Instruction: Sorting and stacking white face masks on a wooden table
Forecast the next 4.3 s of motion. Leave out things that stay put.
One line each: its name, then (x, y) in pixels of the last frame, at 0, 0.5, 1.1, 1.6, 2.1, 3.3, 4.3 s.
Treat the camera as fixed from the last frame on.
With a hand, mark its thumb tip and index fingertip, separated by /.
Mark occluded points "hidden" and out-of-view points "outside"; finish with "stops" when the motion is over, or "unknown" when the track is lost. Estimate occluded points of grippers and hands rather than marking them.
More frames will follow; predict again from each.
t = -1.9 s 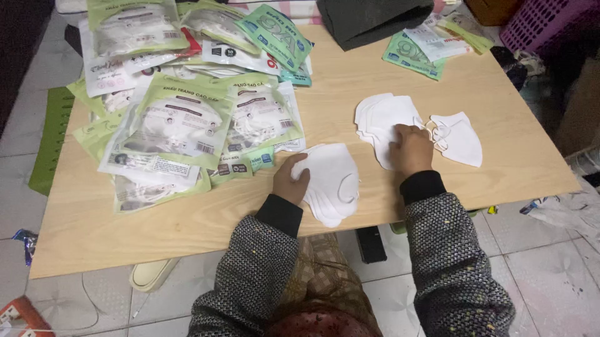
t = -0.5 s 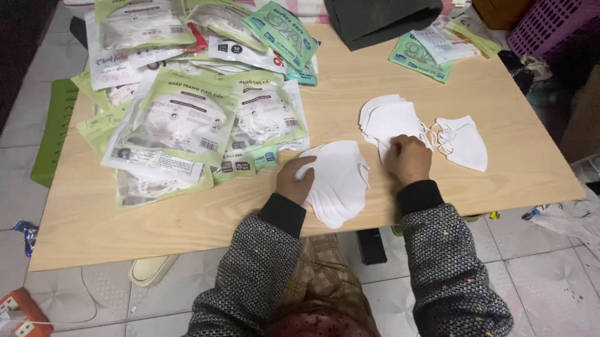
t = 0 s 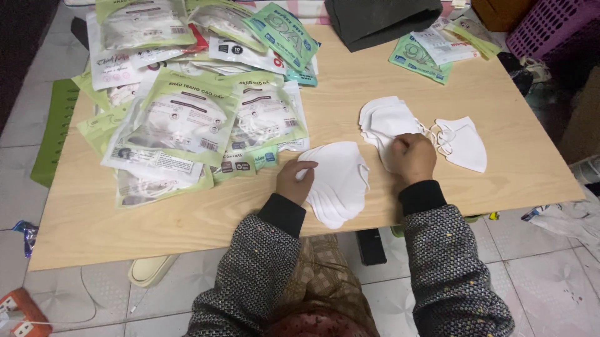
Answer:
white face mask: (394, 126) (339, 171) (338, 176) hidden hidden hidden hidden
white face mask: hidden (390, 127) (390, 127) (340, 169) (338, 176) hidden hidden
left hand: (312, 169)/(316, 163) (319, 165)/(311, 163) (312, 168)/(309, 162) (317, 160)/(314, 159) (307, 168)/(304, 169) stops
right hand: (396, 142)/(398, 138) (331, 190)/(332, 187) (393, 146)/(397, 143) (344, 189)/(342, 183) (392, 144)/(393, 140) (393, 147)/(394, 143) (367, 161)/(367, 159)

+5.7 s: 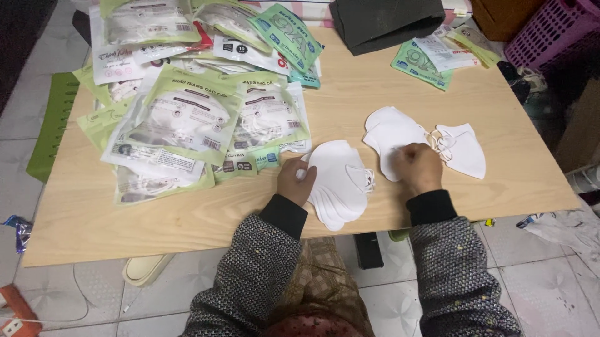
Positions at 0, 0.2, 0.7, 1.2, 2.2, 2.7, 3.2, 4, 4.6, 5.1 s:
stack of white face masks: (337, 185) (337, 185) (337, 185) (337, 185) (337, 185) (337, 185) (336, 179) (343, 160) (349, 157) (360, 160)
white face mask: (396, 141) (395, 141) (398, 139) (396, 141) (336, 176) (338, 179) hidden hidden hidden hidden
white face mask: hidden hidden hidden hidden (391, 140) (391, 138) (391, 130) (345, 154) hidden hidden
left hand: (313, 167)/(307, 169) (313, 168)/(306, 169) (313, 167)/(307, 170) (314, 166)/(308, 169) (310, 159)/(308, 169) (313, 165)/(307, 170) (315, 157)/(309, 164) (325, 139)/(320, 142) (331, 137)/(326, 140) (336, 145)/(335, 138)
right hand: (397, 154)/(401, 152) (380, 167)/(394, 155) (379, 162)/(393, 163) (396, 159)/(400, 152) (348, 191)/(341, 189) (376, 172)/(384, 159) (388, 156)/(390, 151) (397, 158)/(397, 151) (386, 152)/(385, 147) (387, 155)/(387, 149)

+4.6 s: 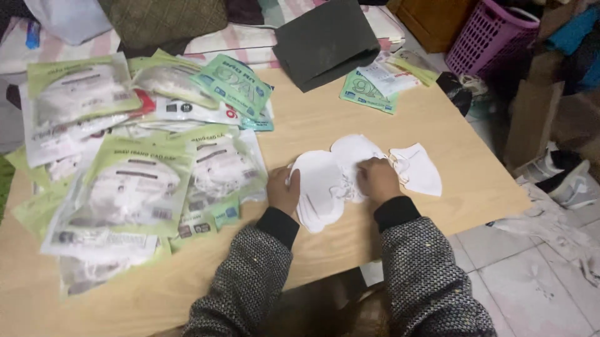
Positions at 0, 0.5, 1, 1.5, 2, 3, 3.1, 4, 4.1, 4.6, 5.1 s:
white face mask: hidden hidden hidden hidden (374, 146) (371, 153) (373, 143) (319, 185) (319, 185) hidden hidden
white face mask: hidden hidden hidden hidden hidden hidden hidden (365, 165) (366, 164) (367, 146) (321, 180)
left hand: (297, 169)/(294, 172) (299, 184)/(299, 175) (300, 179)/(284, 157) (296, 173)/(296, 163) (292, 171)/(295, 163) (293, 174)/(298, 164) (293, 173)/(298, 163) (298, 169)/(300, 167) (299, 170)/(301, 168) (295, 161)/(302, 161) (300, 168)/(302, 165)
right hand: (359, 174)/(357, 167) (354, 187)/(354, 179) (361, 170)/(360, 160) (378, 154)/(381, 150) (349, 157)/(349, 151) (389, 149)/(394, 146) (395, 141)/(401, 137) (376, 163)/(394, 152) (377, 163)/(391, 152) (388, 142)/(389, 139) (375, 159)/(389, 153)

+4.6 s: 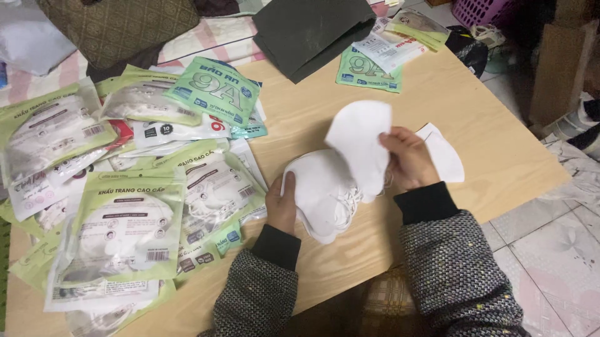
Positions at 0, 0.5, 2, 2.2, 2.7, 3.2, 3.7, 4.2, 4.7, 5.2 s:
white face mask: (361, 142) (319, 186) hidden hidden hidden hidden hidden hidden hidden hidden
white face mask: hidden (362, 161) (329, 173) (328, 176) (325, 168) (321, 188) (320, 188) hidden hidden hidden
white face mask: hidden hidden hidden hidden hidden (360, 158) (386, 117) (320, 187) (320, 180) (283, 167)
left hand: (289, 171)/(296, 170) (295, 178)/(297, 174) (287, 172)/(296, 171) (292, 173)/(298, 171) (283, 173)/(293, 168) (300, 180)/(298, 176) (298, 180)/(292, 177) (297, 178)/(287, 172) (296, 176)/(292, 165) (264, 177)/(259, 168)
right hand: (382, 135)/(382, 132) (372, 154)/(385, 145) (346, 154)/(351, 160) (343, 157)/(346, 159) (347, 150)/(349, 152) (365, 160)/(381, 147) (406, 122)/(405, 123) (332, 167)/(337, 170) (346, 155)/(350, 140) (325, 216)/(322, 184)

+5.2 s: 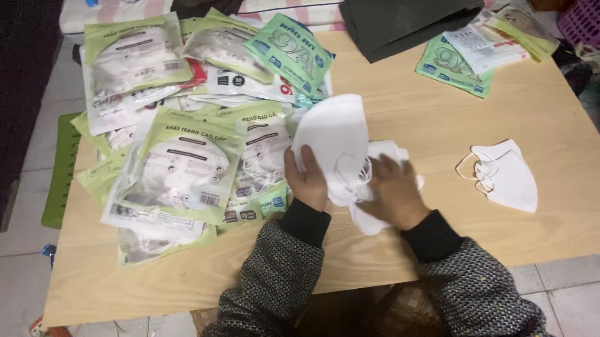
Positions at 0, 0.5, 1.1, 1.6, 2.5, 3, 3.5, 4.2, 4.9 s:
stack of white face masks: (380, 183) (426, 144) (440, 142) stops
white face mask: (333, 145) (358, 177) (347, 177) (347, 176) (346, 175) hidden hidden hidden hidden
white face mask: hidden hidden (385, 149) (392, 159) (404, 160) (355, 177) (356, 178) (362, 176) (352, 176)
left hand: (312, 151)/(307, 141) (341, 166)/(331, 139) (331, 170)/(334, 156) (330, 167)/(331, 155) (330, 165)/(331, 154) (339, 162)/(333, 155) (344, 159)/(332, 152) (344, 164)/(341, 160) (326, 163)/(328, 148)
right hand: (359, 204)/(362, 172) (422, 167)/(430, 141) (386, 174)/(390, 160) (409, 157)/(407, 154) (409, 147)/(405, 145) (372, 160)/(370, 162) (364, 168)/(360, 170) (384, 179)/(397, 165) (422, 141)/(425, 140)

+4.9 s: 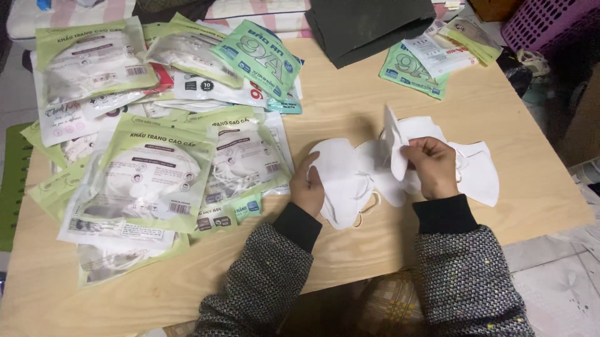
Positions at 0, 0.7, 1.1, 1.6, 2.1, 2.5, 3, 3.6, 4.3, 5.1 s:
white face mask: (395, 142) (320, 158) (298, 149) (333, 185) (330, 184) hidden hidden hidden hidden hidden
white face mask: hidden hidden hidden hidden (372, 148) (369, 145) (372, 145) (333, 183) (330, 188) (328, 186)
left hand: (312, 168)/(314, 152) (294, 158)/(299, 151) (270, 156)/(272, 150) (311, 169)/(317, 159) (323, 164)/(316, 157) (312, 174)/(312, 154) (313, 173)/(317, 161) (319, 165)/(309, 154) (311, 171)/(313, 160) (314, 164)/(313, 160)
right hand: (404, 147)/(407, 145) (353, 171)/(352, 161) (333, 192)/(335, 169) (379, 170)/(382, 157) (326, 190)/(324, 181) (367, 173)/(371, 161) (373, 168)/(374, 160) (343, 177)/(342, 172) (376, 163)/(380, 160) (386, 161)/(388, 160)

